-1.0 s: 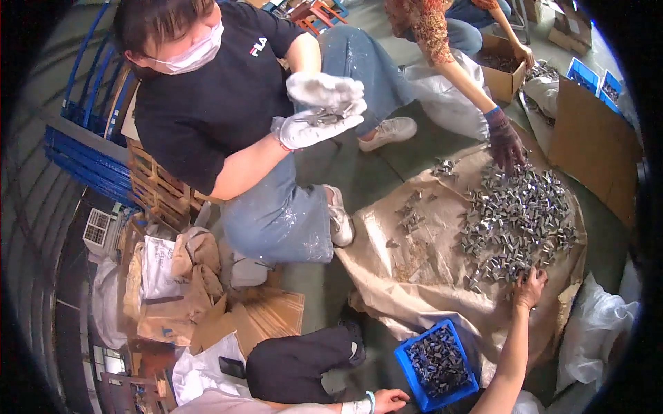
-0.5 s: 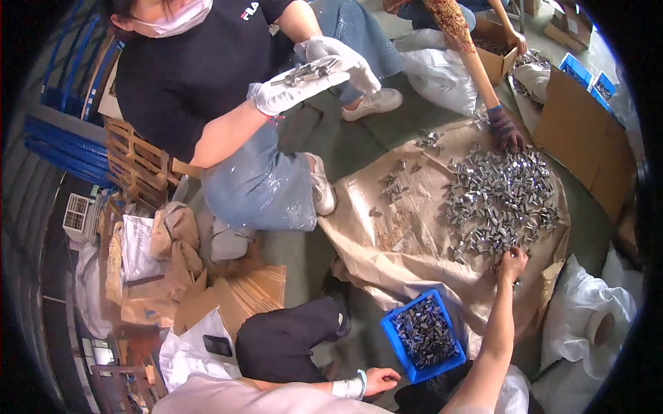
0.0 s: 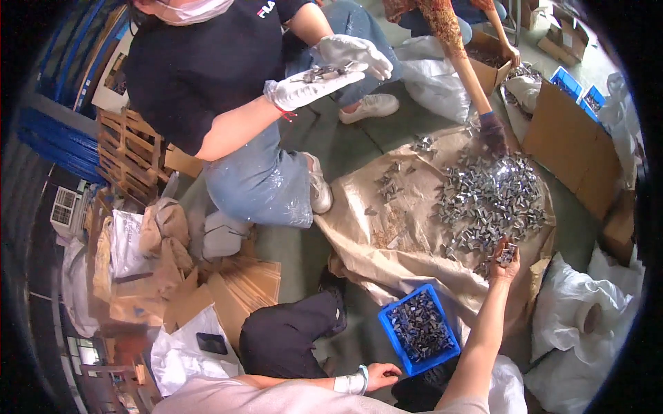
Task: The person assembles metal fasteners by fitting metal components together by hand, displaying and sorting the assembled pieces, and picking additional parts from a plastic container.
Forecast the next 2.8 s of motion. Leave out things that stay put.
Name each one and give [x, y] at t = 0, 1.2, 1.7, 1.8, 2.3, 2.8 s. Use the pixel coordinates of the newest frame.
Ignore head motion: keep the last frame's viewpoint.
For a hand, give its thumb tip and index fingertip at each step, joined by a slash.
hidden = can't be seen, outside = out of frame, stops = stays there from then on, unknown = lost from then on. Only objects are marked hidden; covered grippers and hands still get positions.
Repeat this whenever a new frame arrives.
handful of small metal fastener parts: [506, 254] [338, 367] [332, 372] [331, 372] [326, 376] [309, 374]
left hand: [397, 379]/[400, 373] [343, 334]/[359, 351] [337, 355]/[350, 361] [338, 355]/[351, 359] [327, 357]/[346, 355] [297, 355]/[333, 349]
right hand: [517, 244]/[511, 237] [319, 378]/[321, 376] [302, 375]/[300, 368] [317, 372]/[317, 363] [315, 385]/[324, 370] [331, 401]/[340, 390]

